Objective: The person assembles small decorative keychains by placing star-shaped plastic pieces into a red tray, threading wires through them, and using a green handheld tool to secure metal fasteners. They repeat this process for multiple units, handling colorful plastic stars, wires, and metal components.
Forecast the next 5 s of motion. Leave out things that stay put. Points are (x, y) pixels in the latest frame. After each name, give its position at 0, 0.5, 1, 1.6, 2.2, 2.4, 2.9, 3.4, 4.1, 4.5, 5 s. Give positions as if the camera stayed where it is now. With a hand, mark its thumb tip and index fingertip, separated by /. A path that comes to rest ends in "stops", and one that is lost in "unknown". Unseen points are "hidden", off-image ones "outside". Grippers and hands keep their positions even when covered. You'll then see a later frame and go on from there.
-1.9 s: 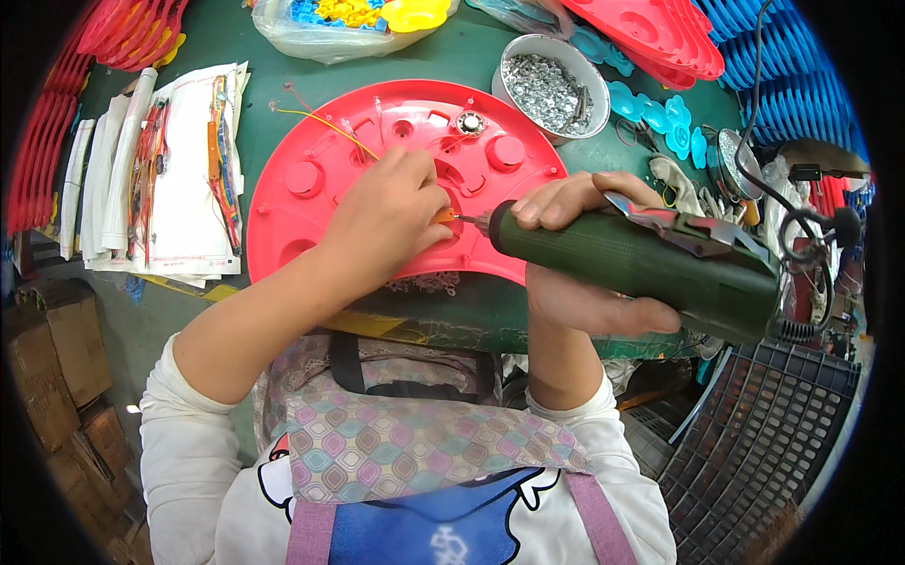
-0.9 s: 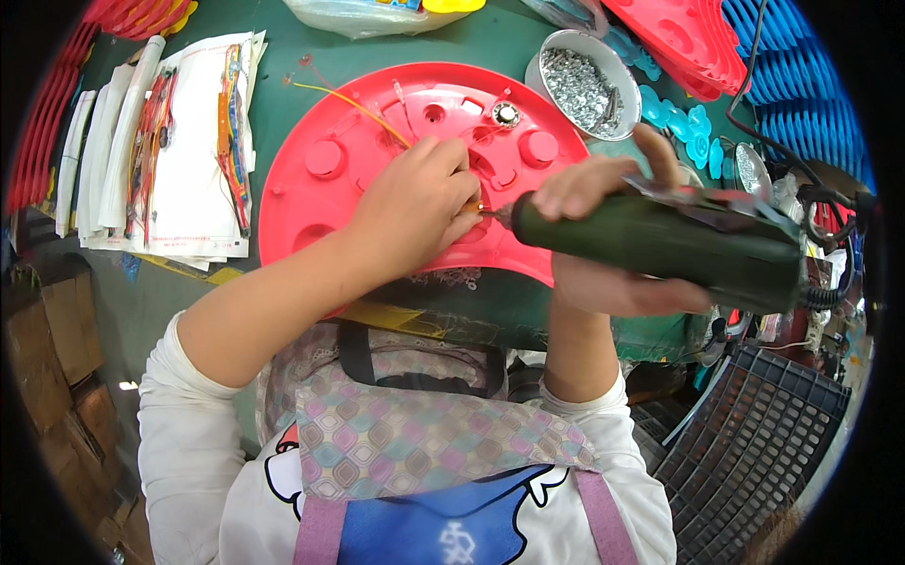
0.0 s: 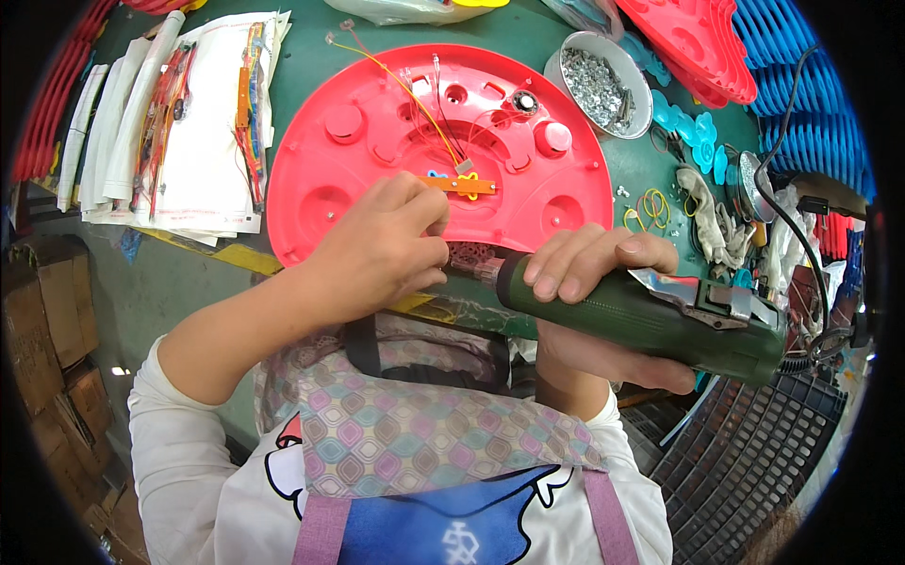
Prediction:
green electric screwdriver: (643, 314) (650, 311) (648, 258) (584, 175) (738, 155) (722, 133) (747, 176) (713, 142) (712, 149) (715, 151) (706, 128)
left hand: (431, 277)/(427, 261) (435, 269)/(441, 256) (412, 218)/(422, 200) (416, 194)/(412, 181) (573, 92)/(578, 78) (575, 118)/(582, 110) (572, 108)/(583, 99) (500, 108)/(512, 100) (497, 119)/(508, 103) (501, 123)/(517, 102) (504, 111)/(513, 88)
right hand: (686, 417)/(632, 243) (700, 418)/(652, 229) (698, 393)/(630, 146) (628, 268)/(481, 93) (761, 149)/(735, 111) (726, 112)/(708, 93) (791, 213)/(750, 121) (771, 208)/(710, 69) (760, 189)/(695, 79) (756, 201)/(695, 79) (732, 140)/(666, 62)

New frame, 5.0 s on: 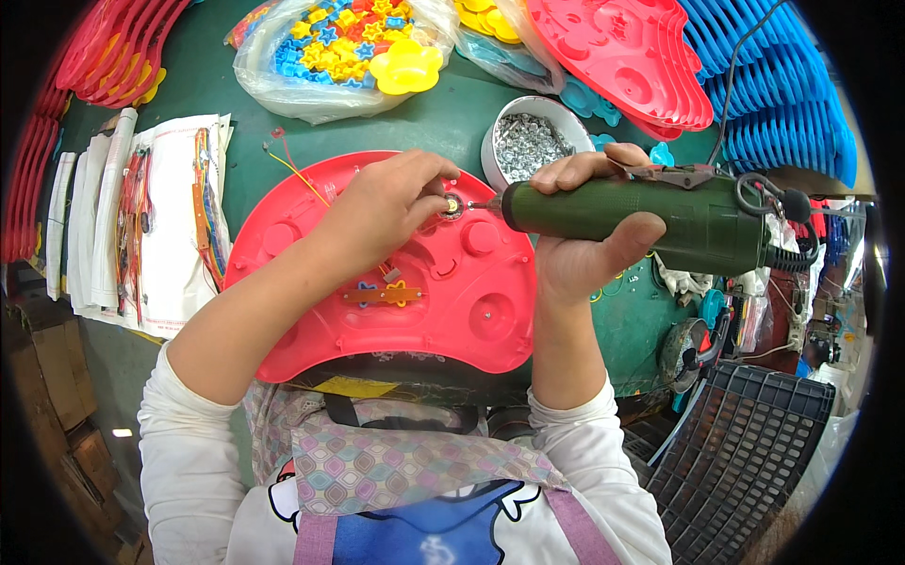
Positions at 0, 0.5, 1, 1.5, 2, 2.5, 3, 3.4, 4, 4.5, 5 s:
green electric screwdriver: (639, 216) (640, 219) (614, 229) (607, 221) (612, 219) (616, 218) (610, 218) (615, 223) (612, 220) (603, 217) (600, 211)
left hand: (442, 202)/(448, 176) (449, 216)/(458, 186) (445, 223)/(449, 183) (421, 228)/(426, 209) (416, 219)/(424, 203) (421, 215)/(418, 199) (432, 224)/(439, 199) (438, 217)/(439, 198) (421, 213)/(415, 194) (424, 212)/(422, 200) (430, 214)/(429, 202)
right hand: (664, 237)/(600, 135) (688, 273)/(603, 125) (684, 302)/(605, 130) (684, 289)/(605, 131) (687, 282)/(609, 132) (684, 279)/(607, 135) (682, 281)/(605, 137) (687, 285)/(615, 137) (678, 279)/(605, 137) (667, 269)/(591, 135) (665, 263)/(589, 135)

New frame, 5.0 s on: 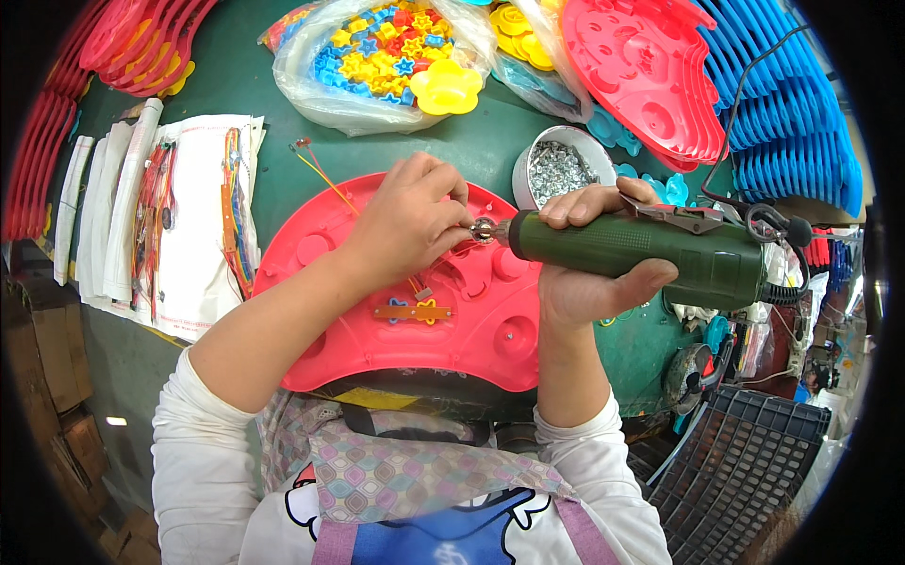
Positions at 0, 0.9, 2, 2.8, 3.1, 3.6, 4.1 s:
green electric screwdriver: (639, 251) (701, 327) (674, 260) stops
left hand: (460, 234)/(462, 223) (394, 197)/(412, 189) (406, 242)/(408, 267) (374, 261)/(361, 226) (375, 259)/(368, 230) (386, 259)/(385, 232) (404, 247)/(418, 223)
right hand: (684, 296)/(624, 173) (734, 332)/(708, 281) (427, 252)/(402, 232) (394, 232)/(390, 228) (402, 235)/(393, 230) (431, 214)/(429, 209) (458, 227)/(456, 217)

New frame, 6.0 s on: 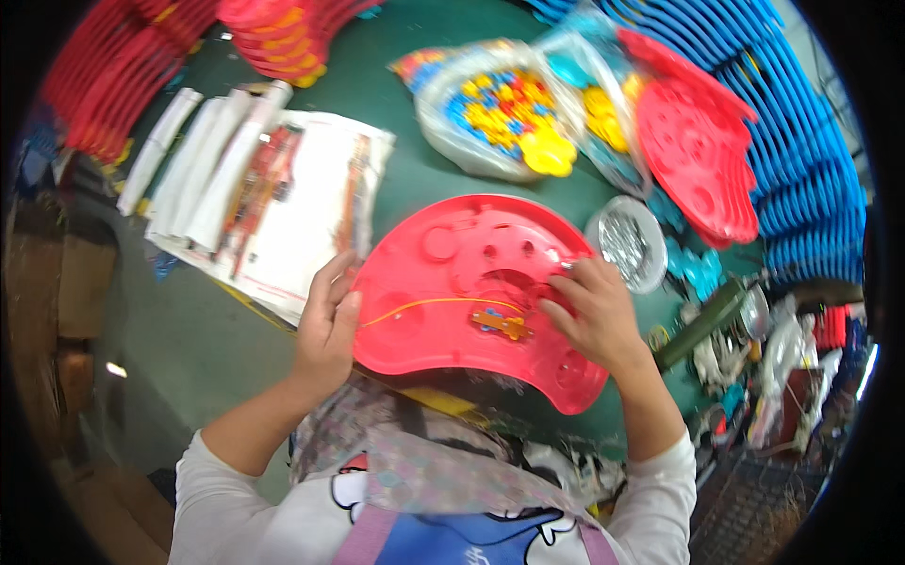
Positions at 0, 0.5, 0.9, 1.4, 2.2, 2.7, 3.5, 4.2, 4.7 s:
red plastic tray with wiring: (488, 290) outside outside outside outside hidden hidden hidden hidden
red plastic tray: (690, 158) (690, 158) (690, 158) (690, 158) (700, 153) (509, 226) (495, 270) (506, 277) (513, 273)
yellow plastic flower: (547, 151) (547, 151) (537, 154) (402, 299) (428, 318) hidden hidden hidden hidden
turquoise plastic flower: hidden hidden hidden (664, 247) (612, 305) (568, 346) hidden hidden hidden
left hand: (345, 290)/(338, 249) outside (369, 107)/(366, 78) (398, 301)/(427, 272) (672, 160)/(675, 157) (350, 233)/(375, 226) (368, 269)/(362, 230) (398, 281)/(384, 244) (411, 270)/(392, 242)
right hand: (545, 306)/(551, 283) (562, 216)/(568, 185) (547, 180)/(541, 154) (662, 258)/(670, 239) (655, 254)/(658, 245) (588, 333)/(589, 311) (571, 337)/(586, 312) (589, 343)/(601, 318) (594, 341)/(608, 316)

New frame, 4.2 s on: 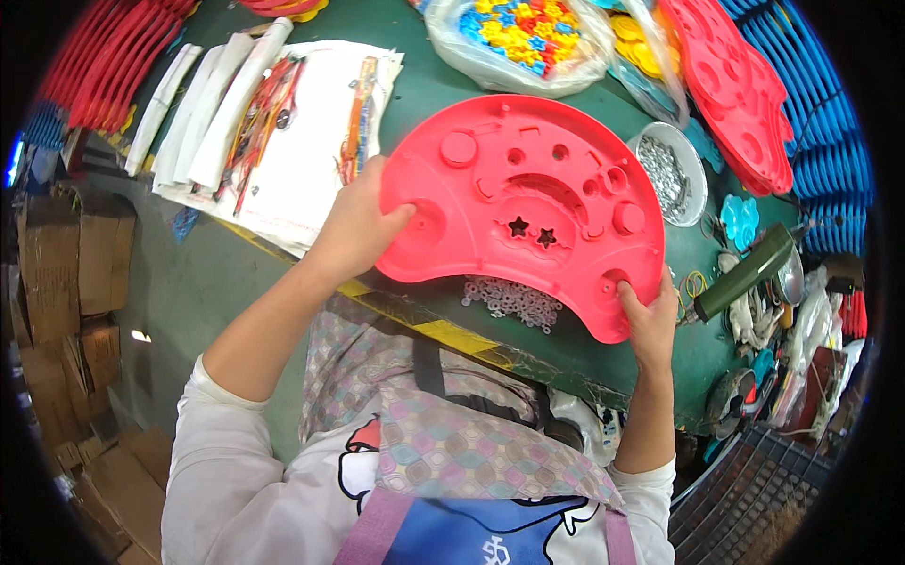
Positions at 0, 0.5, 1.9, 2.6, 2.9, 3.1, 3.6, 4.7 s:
red plastic tray: (530, 201) (539, 197) (515, 211) stops
small blue plastic star: hidden hidden hidden (473, 87) (464, 184) (508, 239) stops
small yellow plastic star: hidden hidden hidden hidden (524, 226) (528, 245) stops
left hand: (411, 207)/(395, 168) (424, 193)/(404, 165) (512, 61)/(514, 57) (486, 90)/(504, 84) (472, 198)/(478, 174) (496, 248)/(500, 226) (491, 286)/(498, 254) (479, 329)/(487, 317)
right hand: (621, 282)/(635, 255) (627, 281)/(642, 254) (539, 77)/(538, 67) (533, 58)/(529, 48) (533, 227)/(530, 206) (536, 254)/(535, 231) (544, 298)/(550, 282) (511, 320)/(514, 309)

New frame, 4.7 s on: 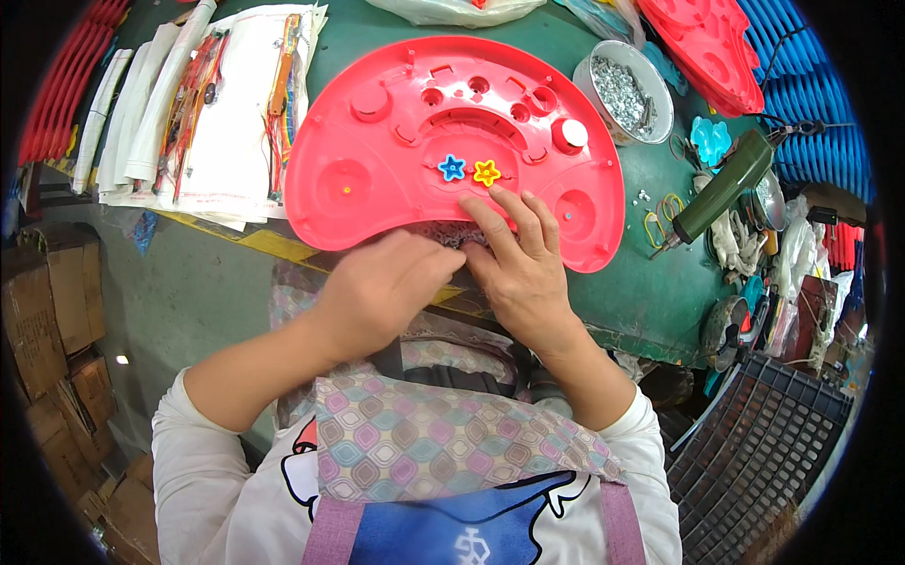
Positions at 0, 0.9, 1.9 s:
left hand: (440, 276)/(447, 260) (438, 167)/(441, 159) (433, 152)/(437, 134)
right hand: (477, 263)/(479, 251) (506, 228)/(508, 211) (492, 175)/(493, 163)

